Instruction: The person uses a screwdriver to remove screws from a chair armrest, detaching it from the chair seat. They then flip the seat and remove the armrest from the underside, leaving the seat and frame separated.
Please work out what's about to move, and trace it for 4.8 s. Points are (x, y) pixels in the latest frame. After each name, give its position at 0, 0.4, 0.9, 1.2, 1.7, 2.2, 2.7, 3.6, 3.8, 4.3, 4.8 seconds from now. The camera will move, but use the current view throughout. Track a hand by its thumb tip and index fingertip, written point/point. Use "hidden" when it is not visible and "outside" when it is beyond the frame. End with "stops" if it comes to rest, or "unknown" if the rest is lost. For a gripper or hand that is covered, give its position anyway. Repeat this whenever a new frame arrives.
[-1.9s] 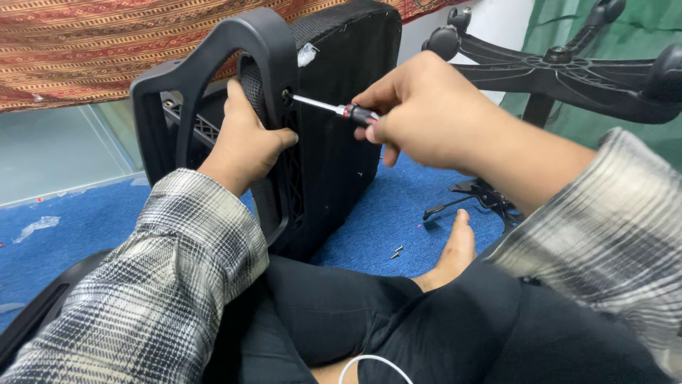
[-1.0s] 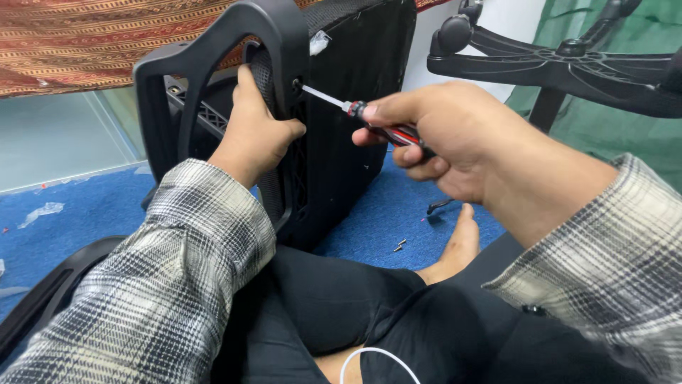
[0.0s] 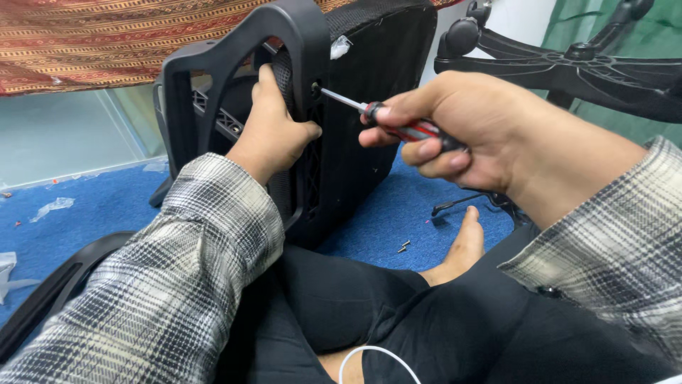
red and black screwdriver: (382, 114) (387, 103) (365, 114) (377, 125) (376, 106) (375, 114) (371, 109) (386, 104) (385, 111) (366, 108) (370, 108)
black plastic armrest: (243, 41) (232, 39) (231, 40) (233, 37) (234, 37) (229, 35) (229, 37) (233, 37) (235, 38) (231, 44) (233, 48)
small silver screw: (317, 87) (309, 80) (308, 82) (312, 81) (312, 83) (306, 82) (306, 79) (308, 79) (308, 80) (301, 86) (302, 87)
right hand: (390, 115)/(377, 123) (407, 86)/(373, 110) (386, 115)/(387, 114) (397, 116)/(377, 158) (380, 105)/(385, 122) (403, 100)/(385, 120) (387, 107)/(383, 130) (415, 95)/(382, 112) (409, 107)/(392, 119) (392, 110)/(392, 110) (400, 104)/(373, 121)

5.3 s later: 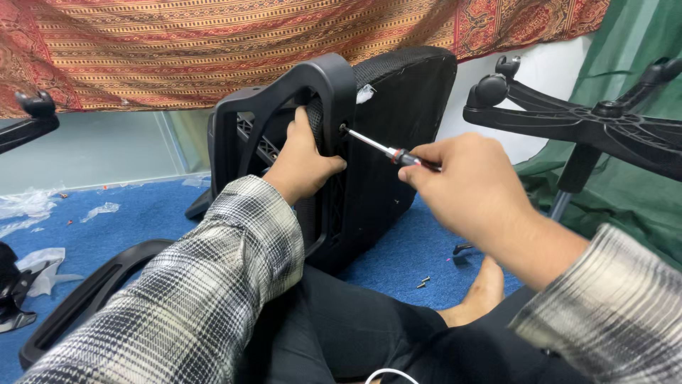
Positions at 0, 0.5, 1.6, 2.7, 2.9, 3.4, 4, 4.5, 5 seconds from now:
red and black screwdriver: (403, 157) (409, 160) (402, 173) (401, 172) (404, 168) (403, 167) (411, 163) stops
right hand: (405, 170)/(408, 166) (439, 156)/(407, 170) (426, 161)/(393, 194) (427, 175)/(407, 190) (405, 160)/(386, 186) (428, 155)/(405, 164) (419, 152)/(410, 177) (416, 159)/(414, 181) (421, 156)/(403, 184)

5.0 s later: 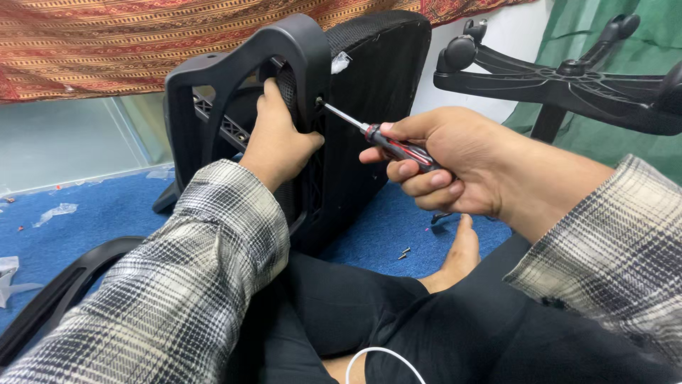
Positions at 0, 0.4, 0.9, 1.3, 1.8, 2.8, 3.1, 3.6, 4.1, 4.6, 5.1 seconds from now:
red and black screwdriver: (384, 138) (384, 128) (387, 139) (385, 139) (384, 131) (377, 131) (380, 130) (378, 128) (372, 133) (380, 130) (369, 133)
black padded chair seat: (350, 139) (347, 136) (352, 138) (351, 140) (349, 136) (341, 138) (343, 139) (336, 136) (331, 139) stops
black plastic armrest: (243, 59) (236, 56) (245, 55) (244, 58) (240, 57) (234, 58) (241, 63) (227, 59) (221, 67) (217, 69) (220, 77)
small silver screw: (320, 101) (313, 101) (319, 101) (319, 104) (315, 102) (310, 99) (314, 102) (305, 98) (306, 102) (298, 106) (296, 108)
left hand: (319, 139)/(268, 76) (317, 139)/(263, 74) (322, 140)/(273, 70) (320, 144)/(273, 72) (317, 139)/(264, 68) (313, 139)/(258, 70) (316, 143)/(261, 80) (307, 138)/(255, 79) (308, 143)/(256, 85) (304, 143)/(255, 82) (305, 146)/(251, 89)
right hand: (392, 128)/(376, 160) (393, 128)/(389, 145) (407, 134)/(390, 151) (393, 157)/(392, 126) (406, 127)/(378, 147) (403, 124)/(366, 140) (395, 125)/(383, 148) (400, 119)/(379, 142) (391, 130)/(387, 148) (391, 101)/(371, 148) (379, 125)/(363, 154)

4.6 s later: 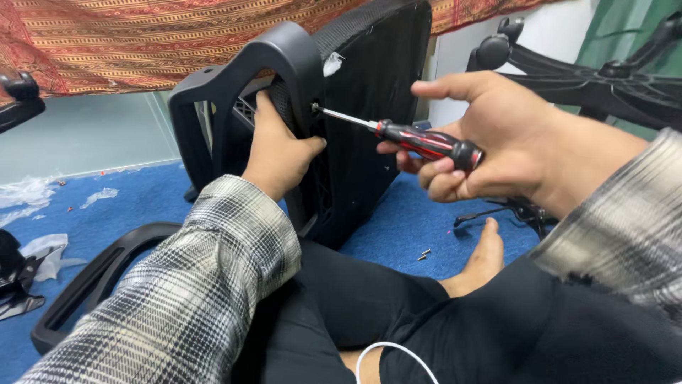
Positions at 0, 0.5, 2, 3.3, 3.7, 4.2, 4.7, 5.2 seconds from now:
red and black screwdriver: (396, 133) (385, 136) (389, 137) (380, 126) (383, 122) (380, 112) (389, 104) (387, 108)
black padded chair seat: (346, 130) (347, 135) (361, 141) (351, 129) (344, 118) (341, 127) (342, 126) (336, 125)
black plastic armrest: (239, 70) (242, 78) (262, 70) (250, 73) (246, 67) (234, 71) (234, 75) (228, 76)
small silver screw: (315, 108) (315, 110) (329, 106) (328, 98) (323, 91) (318, 92) (318, 89) (312, 88)
left hand: (321, 143)/(275, 83) (322, 146)/(271, 89) (326, 158)/(293, 118) (340, 156)/(279, 106) (331, 151)/(283, 106) (327, 147)/(281, 111) (328, 146)/(276, 112) (324, 147)/(280, 119)
right hand: (409, 104)/(387, 151) (396, 128)/(379, 157) (408, 130)/(380, 143) (388, 119)/(361, 138) (396, 118)/(376, 138) (386, 115)/(394, 133) (426, 92)/(394, 111) (406, 104)/(404, 116)

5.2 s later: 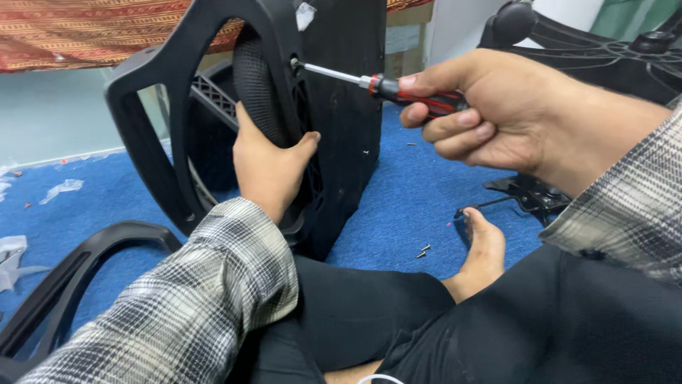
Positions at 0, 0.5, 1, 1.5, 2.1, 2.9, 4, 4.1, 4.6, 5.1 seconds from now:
red and black screwdriver: (387, 87) (401, 90) (391, 85) (394, 105) (395, 97) (426, 117) (380, 118) (378, 119) (386, 117) (390, 113)
small silver screw: (295, 64) (303, 61) (298, 65) (306, 66) (307, 72) (311, 71) (296, 59) (294, 64) (299, 69) (304, 68)
left hand: (312, 136)/(258, 103) (317, 134)/(236, 96) (316, 137)/(247, 101) (319, 139)/(263, 108) (321, 144)/(248, 106) (323, 143)/(262, 112) (308, 140)/(262, 100) (309, 140)/(253, 96) (311, 143)/(239, 99) (313, 144)/(237, 99)
right hand: (411, 82)/(408, 97) (423, 74)/(406, 83) (401, 92)/(392, 64) (417, 96)/(391, 125) (423, 85)/(389, 122) (414, 107)/(419, 130) (404, 114)/(371, 138) (406, 115)/(373, 139) (411, 114)/(380, 139) (415, 115)/(385, 131)

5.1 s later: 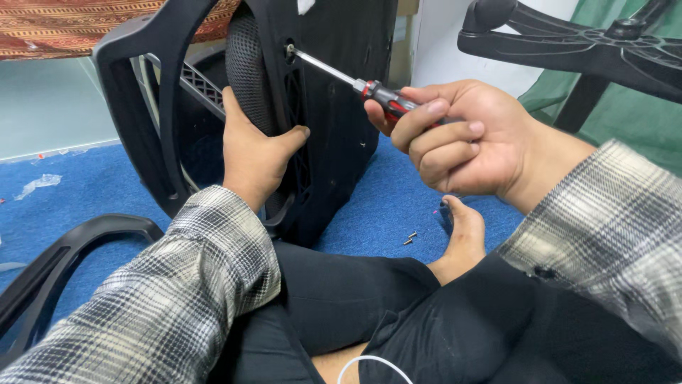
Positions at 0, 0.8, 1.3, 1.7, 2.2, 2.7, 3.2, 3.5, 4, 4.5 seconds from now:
red and black screwdriver: (378, 94) (393, 90) (392, 78) (388, 83) (379, 79) (398, 77) (392, 96) (396, 88) (399, 68) (386, 88)
left hand: (302, 129)/(224, 82) (307, 134)/(239, 80) (307, 139)/(255, 88) (306, 136)/(255, 83) (300, 133)/(253, 81) (307, 137)/(261, 88) (308, 138)/(251, 85) (309, 140)/(261, 88) (301, 138)/(245, 87) (306, 138)/(237, 80)
right hand: (403, 96)/(374, 111) (424, 69)/(392, 119) (408, 73)/(411, 83) (408, 75)/(393, 109) (399, 62)/(404, 89) (419, 64)/(412, 91) (421, 77)/(395, 129) (409, 79)/(393, 114) (447, 39)/(416, 78) (420, 92)/(420, 75)

